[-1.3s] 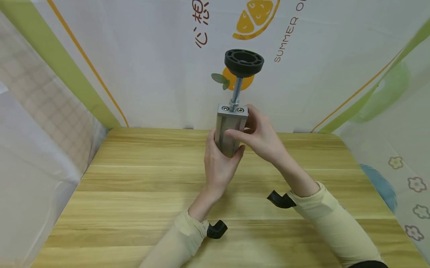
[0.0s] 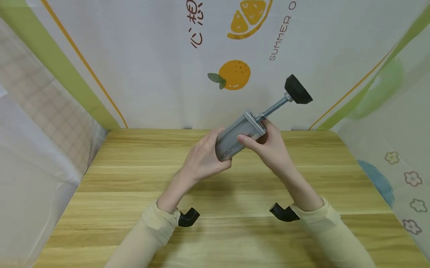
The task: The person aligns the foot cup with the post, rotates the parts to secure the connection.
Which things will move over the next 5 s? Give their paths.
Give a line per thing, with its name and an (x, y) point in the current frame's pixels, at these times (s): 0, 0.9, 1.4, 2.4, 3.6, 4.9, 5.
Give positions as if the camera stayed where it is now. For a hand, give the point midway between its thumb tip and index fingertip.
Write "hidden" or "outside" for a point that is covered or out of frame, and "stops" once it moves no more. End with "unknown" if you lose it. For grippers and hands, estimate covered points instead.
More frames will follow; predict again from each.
silver aluminum post: (225, 145) (215, 163) (213, 169) (212, 173) stops
black foot cup with threaded stem: (292, 95) (295, 140) (291, 150) (288, 161) (288, 165) stops
left hand: (224, 145) (223, 165) (223, 170) (222, 176) (228, 175) stops
right hand: (239, 130) (243, 155) (242, 160) (241, 166) (241, 167) stops

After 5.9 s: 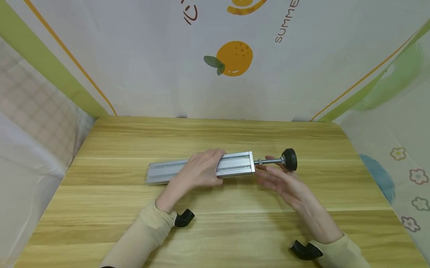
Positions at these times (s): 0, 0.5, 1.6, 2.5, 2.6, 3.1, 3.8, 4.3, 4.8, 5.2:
black foot cup with threaded stem: (283, 160) (279, 159) (276, 168) (273, 172) stops
right hand: (263, 163) (278, 157) (279, 165) (276, 171) (276, 171) (275, 170) (275, 169) (275, 173) (274, 170) (275, 168)

